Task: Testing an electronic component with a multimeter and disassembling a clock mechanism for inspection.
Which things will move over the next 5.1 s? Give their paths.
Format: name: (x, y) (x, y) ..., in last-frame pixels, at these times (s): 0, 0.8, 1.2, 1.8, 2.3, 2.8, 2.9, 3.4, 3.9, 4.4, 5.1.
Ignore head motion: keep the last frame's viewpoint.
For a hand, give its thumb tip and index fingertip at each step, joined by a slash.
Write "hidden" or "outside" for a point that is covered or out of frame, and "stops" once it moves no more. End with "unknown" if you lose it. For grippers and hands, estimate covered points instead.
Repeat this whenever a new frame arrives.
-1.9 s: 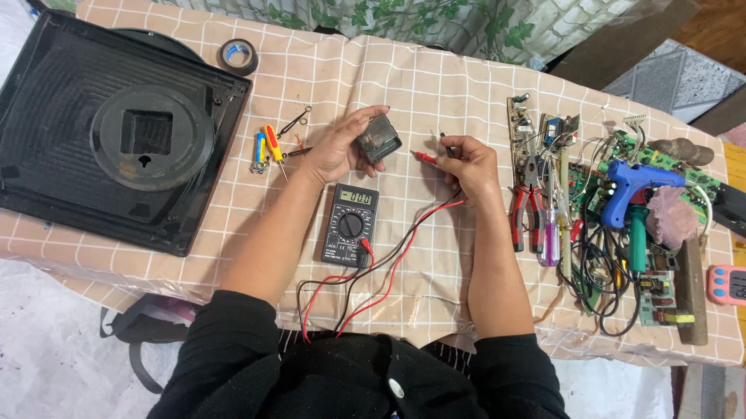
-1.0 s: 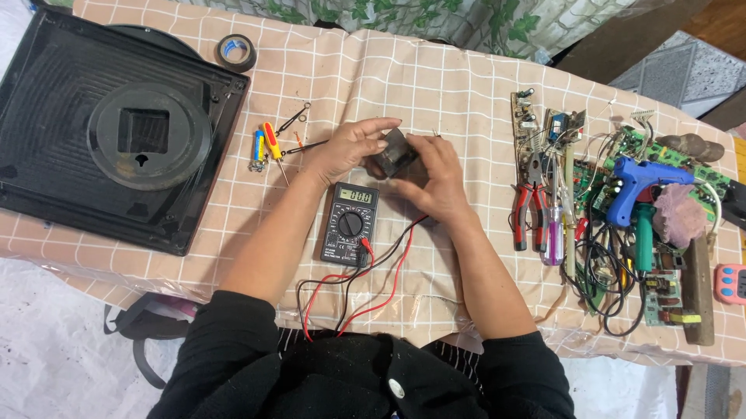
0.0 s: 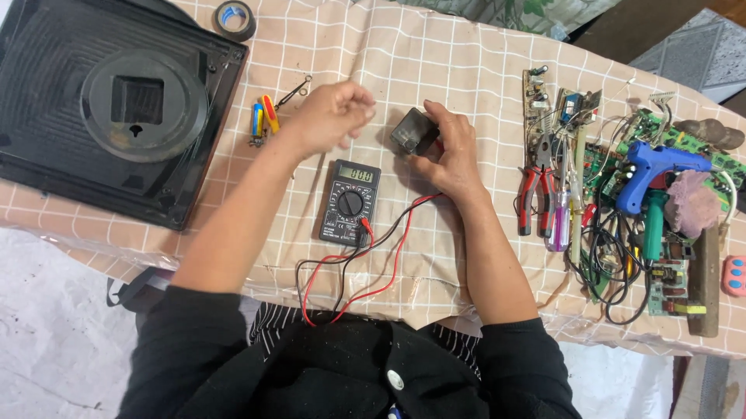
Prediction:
black digital multimeter: (350, 203) (351, 203) (348, 204) (351, 200) (364, 171) (370, 172) (370, 171) (373, 174) (373, 175) (295, 173) (248, 195)
left hand: (367, 114)/(371, 104) (347, 217)/(330, 185) (345, 209)/(331, 183) (348, 198)/(350, 189) (357, 186)/(344, 154) (366, 194)/(347, 155) (366, 197)/(348, 157) (367, 200)/(349, 159) (367, 197)/(353, 157) (278, 182)/(273, 151) (233, 206)/(217, 186)
right hand: (408, 163)/(428, 104) (377, 216)/(372, 160) (369, 237)/(364, 164) (365, 231)/(367, 165) (367, 188)/(373, 171) (369, 174)/(389, 185) (370, 172)/(389, 185) (376, 171)/(389, 187) (412, 152)/(419, 171) (440, 133)/(434, 154) (482, 111)/(476, 129)

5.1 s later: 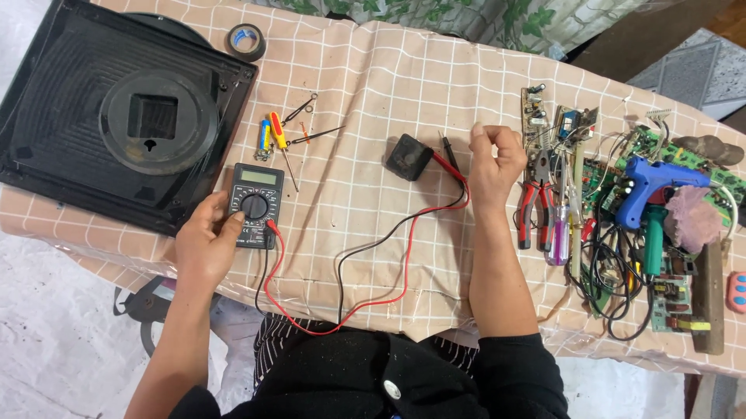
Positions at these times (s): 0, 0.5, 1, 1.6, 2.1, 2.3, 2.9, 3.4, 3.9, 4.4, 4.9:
red and black test probes: (449, 159) (446, 155) (450, 152) (428, 145) (428, 143) (405, 150) (229, 136) (242, 153) stops
left hand: (238, 216)/(223, 196) (254, 214)/(229, 193) (377, 237)/(374, 199) (438, 225)/(418, 165) (418, 225)/(418, 224) (388, 220)/(385, 226) (214, 145)/(221, 149) (239, 208)/(232, 212) (225, 214)/(215, 177) (396, 160)/(391, 129) (418, 143)/(413, 141)
right hand: (478, 127)/(473, 143) (443, 174)/(457, 148) (455, 170)/(457, 153) (426, 166)/(427, 146) (422, 162)/(426, 142) (410, 172)/(405, 140) (401, 193)/(379, 161) (398, 206)/(375, 176) (399, 212)/(379, 184) (457, 131)/(459, 128) (437, 148)/(431, 146)

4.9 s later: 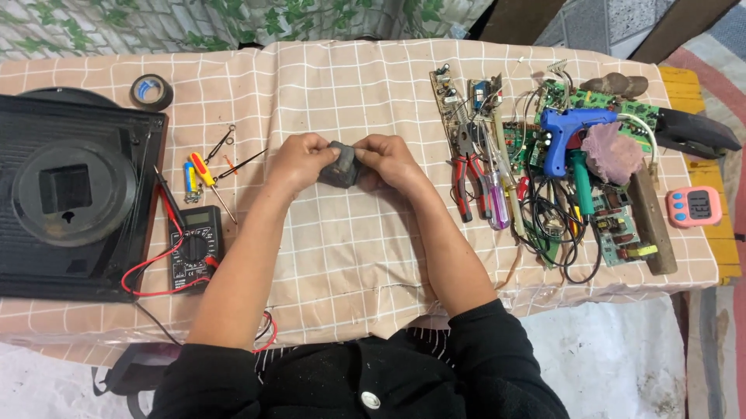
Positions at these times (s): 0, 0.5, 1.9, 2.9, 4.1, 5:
small black clock mechanism: (339, 164) (360, 121) (338, 123) (357, 133) stops
left hand: (335, 151)/(332, 150) (333, 96)/(366, 89) (305, 98)/(353, 97) (342, 103)/(374, 101) stops
right hand: (357, 152)/(352, 151) (380, 126)/(381, 115) (358, 141)/(358, 125) (359, 143)/(367, 103) (378, 126)/(378, 108) (362, 142)/(370, 115)

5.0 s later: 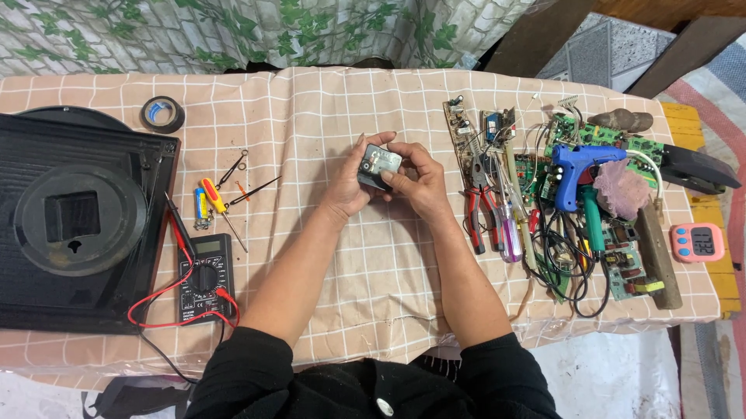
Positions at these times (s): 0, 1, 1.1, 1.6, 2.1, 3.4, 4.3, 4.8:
small black clock mechanism: (379, 168) (391, 154) (387, 152) (388, 156) (391, 152) (395, 161) (397, 159) (397, 175)
left hand: (363, 135)/(393, 136) (370, 136)/(388, 134) (366, 136)/(383, 138) (366, 141)/(380, 143) (366, 139)/(381, 137) (384, 151)/(386, 143) (380, 150)/(384, 150) (390, 161)/(392, 154)
right hand: (382, 175)/(390, 148) (400, 158)/(412, 137) (393, 163)/(406, 140) (388, 166)/(398, 151) (393, 163)/(402, 149) (385, 167)/(394, 152) (393, 162)/(398, 148) (403, 153)/(402, 153)

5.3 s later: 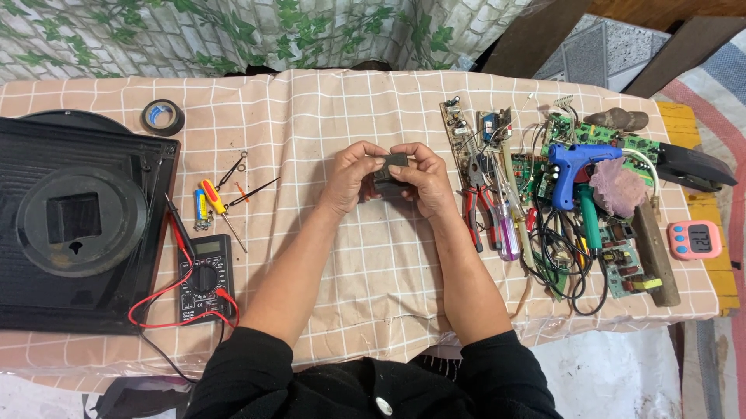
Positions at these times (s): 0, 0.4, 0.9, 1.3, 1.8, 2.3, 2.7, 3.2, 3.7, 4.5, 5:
small black clock mechanism: (390, 173) (389, 172) (388, 173) (388, 173) (387, 165) (387, 165) (391, 157) (389, 151) (386, 158) (383, 166) (384, 166)
left hand: (382, 159)/(385, 153) (380, 158)/(383, 153) (379, 154)/(383, 152) (378, 155)/(381, 152) (371, 145)/(384, 142) (372, 149)/(382, 140) (377, 150)/(381, 148) (371, 145)/(379, 137) (375, 141)/(382, 146) (370, 143)/(374, 159) (369, 141)/(376, 157)
right hand: (390, 169)/(394, 152) (397, 156)/(392, 149) (396, 158)/(391, 151) (394, 158)/(389, 152) (396, 153)/(393, 142) (396, 155)/(395, 143) (401, 153)/(406, 135) (388, 158)/(398, 143) (383, 162)/(393, 149) (395, 154)/(397, 146) (396, 151)/(394, 147)

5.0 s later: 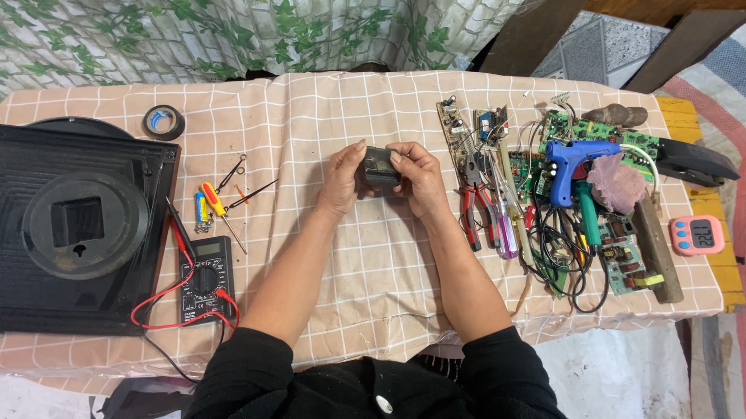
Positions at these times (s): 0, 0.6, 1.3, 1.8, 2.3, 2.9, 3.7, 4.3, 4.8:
small black clock mechanism: (381, 166) (380, 165) (367, 151) (371, 156) (386, 156) (414, 145) stops
large black square clock body: (63, 228) (63, 228) (63, 228) (63, 228) (63, 228) (63, 228) (49, 225) stops
left hand: (365, 142)/(373, 158) (359, 142)/(383, 143) (341, 135)/(363, 129) (346, 135)/(370, 136) (368, 144)/(377, 130) outside outside/(12, 314) outside/(12, 313) outside
right hand: (393, 151)/(391, 147) (393, 152)/(396, 154) (376, 173)/(382, 143) (376, 168)/(381, 150) (403, 151)/(404, 142) (429, 145)/(432, 141) (423, 143)/(427, 139) stops

